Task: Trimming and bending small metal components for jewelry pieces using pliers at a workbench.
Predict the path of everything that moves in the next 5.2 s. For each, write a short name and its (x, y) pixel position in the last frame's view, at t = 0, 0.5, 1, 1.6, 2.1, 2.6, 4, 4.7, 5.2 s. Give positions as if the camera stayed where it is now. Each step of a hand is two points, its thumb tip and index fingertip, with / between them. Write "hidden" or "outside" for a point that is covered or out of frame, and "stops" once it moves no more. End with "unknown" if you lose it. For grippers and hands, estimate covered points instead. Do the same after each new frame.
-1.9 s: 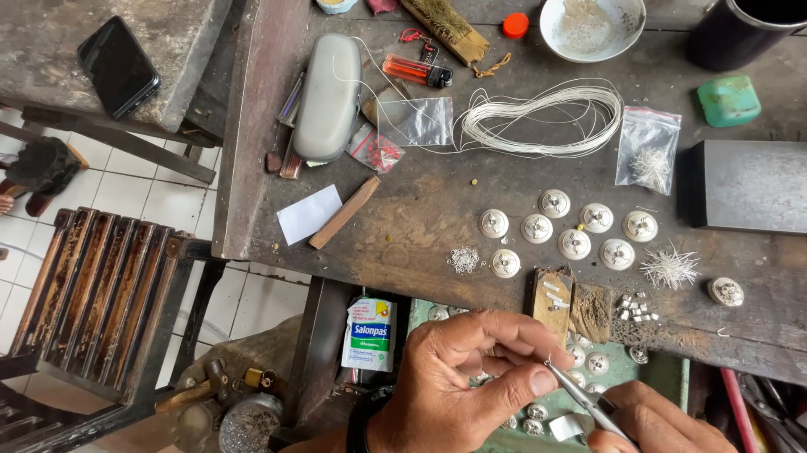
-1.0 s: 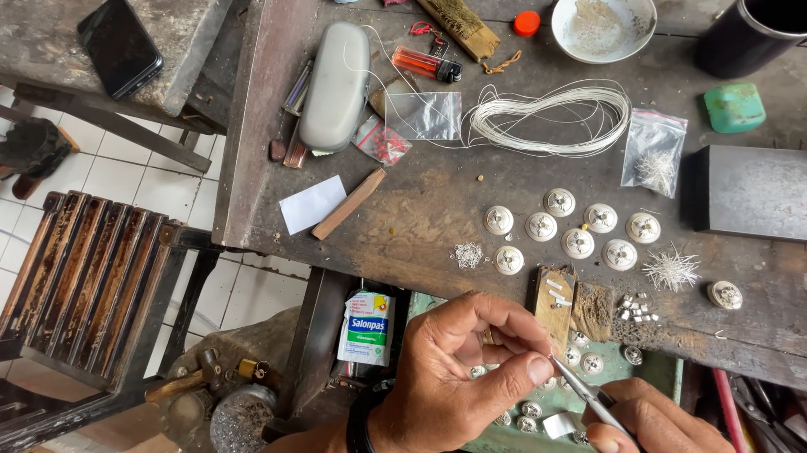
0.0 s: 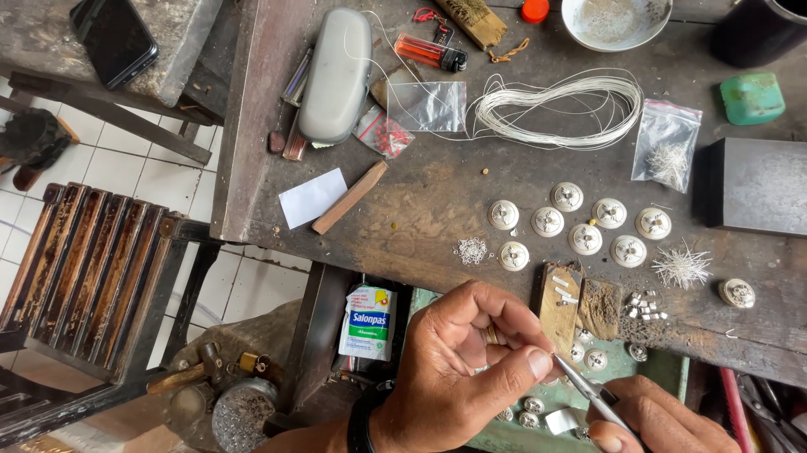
steel needle-nose pliers: (603, 404) (605, 401) outside (598, 405) (591, 405) (593, 405) (730, 400) (783, 374) (780, 355)
tiny silver wire piece: (554, 354) (552, 351) hidden hidden hidden (532, 378) hidden hidden hidden
left hand: (542, 358)/(529, 335) (538, 350)/(524, 331) (562, 392)/(556, 377) (514, 365)/(495, 342) (514, 365)/(492, 341) (514, 364)/(495, 341) (468, 259)/(454, 263) (592, 367)/(577, 365) (596, 365)/(581, 371)
right hand: (601, 402)/(597, 413) (597, 407)/(583, 416) outside/(585, 397) (596, 416)/(622, 394) (587, 404)/(614, 401) (595, 411)/(620, 412) (715, 429)/(713, 401) (773, 408)/outside (771, 388)/outside

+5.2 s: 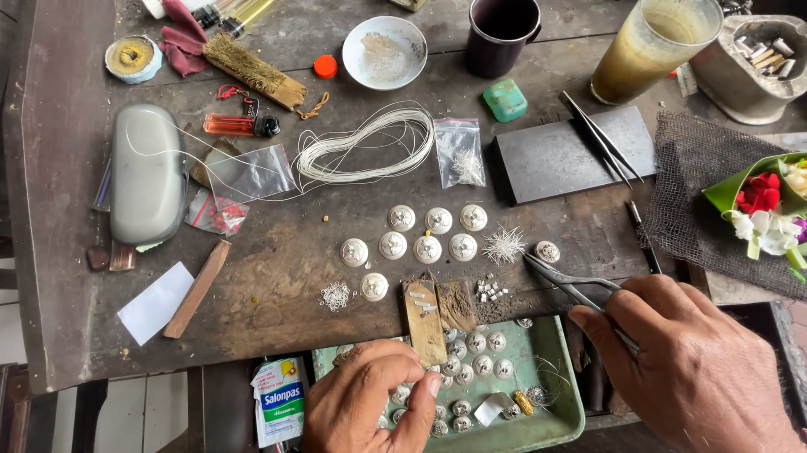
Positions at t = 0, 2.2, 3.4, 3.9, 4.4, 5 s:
steel needle-nose pliers: (580, 289) hidden (460, 407) (458, 402) (451, 416) (476, 389)
tiny silver wire piece: hidden (380, 406) (402, 390) (402, 387) (402, 401) (415, 378)
left hand: (429, 365)/(418, 376) (367, 411)/(382, 398) (356, 413)/(377, 400) (359, 407)/(371, 395) (368, 416)/(380, 400) (364, 412)/(376, 398)

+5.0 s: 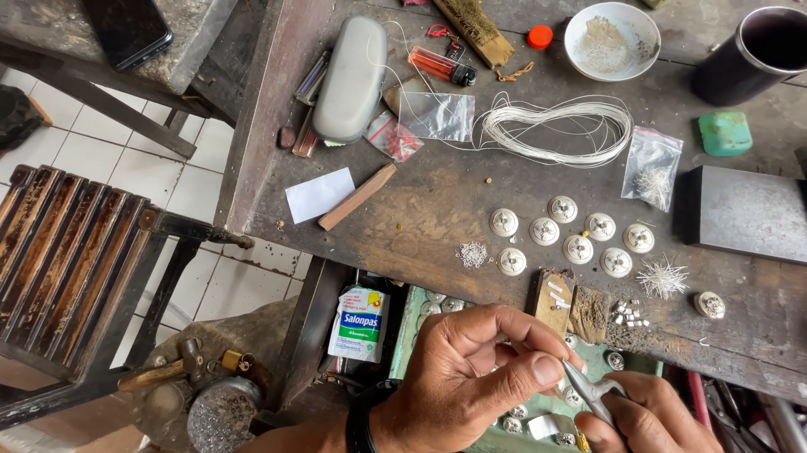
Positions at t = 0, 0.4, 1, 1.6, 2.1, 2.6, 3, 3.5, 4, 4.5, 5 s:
steel needle-nose pliers: (595, 400) (594, 402) (596, 410) (595, 400) (594, 399) (605, 405) (613, 416) (626, 416) (613, 406) (601, 404) (598, 405)
tiny silver wire piece: (562, 361) (562, 362) (566, 370) (561, 358) (560, 358) (561, 361) (564, 375) (576, 376) (573, 364) stops
left hand: (556, 367)/(559, 360) (554, 365)/(558, 363) (559, 370)/(562, 364) (556, 362)/(568, 354) (557, 362)/(564, 355) (558, 352)/(566, 349) (568, 373)/(581, 368) (570, 375)/(590, 369) (569, 368)/(581, 357) (563, 365)/(573, 354) (559, 358)/(575, 356)
right hand: (584, 409)/(595, 401) (589, 415)/(587, 419) (597, 424)/outside (584, 406)/(600, 398) (586, 407)/(595, 404) (608, 426)/(604, 438) (627, 442)/(615, 433) (641, 446)/(610, 430) (605, 411)/outside (589, 401)/outside (583, 403)/outside

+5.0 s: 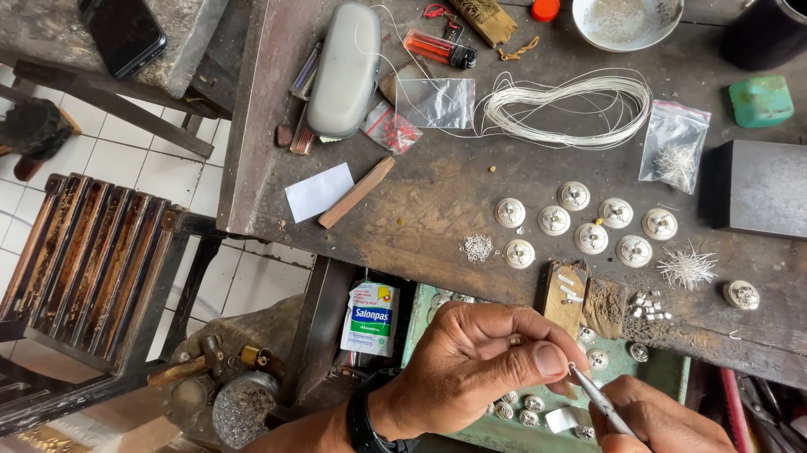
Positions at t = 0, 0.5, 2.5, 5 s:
tiny silver wire piece: (571, 366) (570, 366) (544, 353) (548, 362)
left hand: (559, 361)/(578, 358) (557, 362)/(575, 360) (538, 336)/(523, 317) (535, 355)/(555, 358)

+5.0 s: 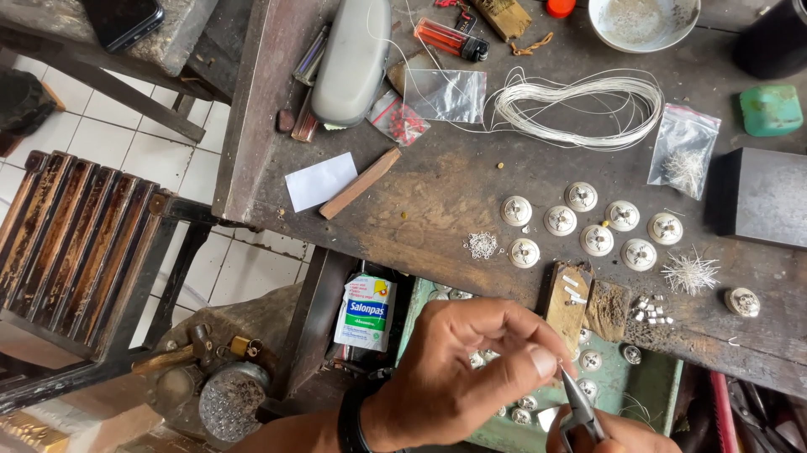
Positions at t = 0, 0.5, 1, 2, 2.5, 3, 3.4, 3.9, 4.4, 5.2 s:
steel needle-nose pliers: hidden hidden (583, 405) (593, 395) (591, 394) (600, 402) (607, 394) (606, 393) (609, 399) (616, 415)
tiny silver wire piece: (560, 365) (558, 363) (557, 362) (554, 344) (554, 347) (561, 354) (565, 344) (563, 344) (567, 348) (579, 365)
left hand: (548, 358)/(566, 361) (549, 347)/(563, 357) (549, 343)/(561, 355) (544, 329)/(554, 347) (544, 329)/(554, 344) (551, 343)/(558, 352) (557, 341)/(561, 345) (559, 339)/(560, 342) (564, 348)/(566, 345) (588, 368)/(593, 356)

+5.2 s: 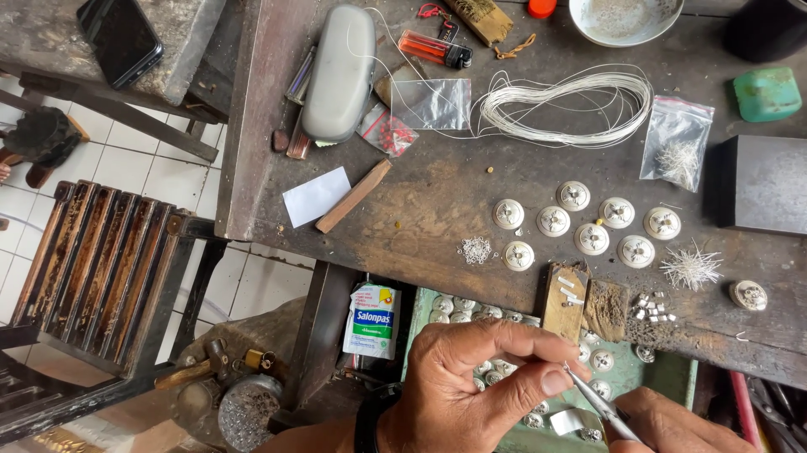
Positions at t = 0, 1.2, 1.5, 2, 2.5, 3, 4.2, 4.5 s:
steel needle-nose pliers: (612, 416) (599, 401) (599, 401) (599, 404) (609, 413) (613, 412) (594, 399) (594, 396)
tiny silver wire piece: (566, 367) (550, 358) (551, 358) (551, 361) (564, 368) (562, 364) (548, 355) (547, 353)
left hand: (565, 371)/(573, 358) (535, 351)/(524, 334) (536, 352)/(520, 335) (535, 358)/(531, 340) (574, 375)/(573, 363) (558, 366)/(554, 352) (538, 345)/(521, 333) (537, 346)/(520, 330)
right hand: (614, 409)/outside (607, 399)/(594, 425) (606, 399)/(594, 433) (600, 402)/(591, 438) (612, 416)/(594, 445) (624, 408)/outside (599, 406)/(591, 413) (598, 410)/(582, 405)

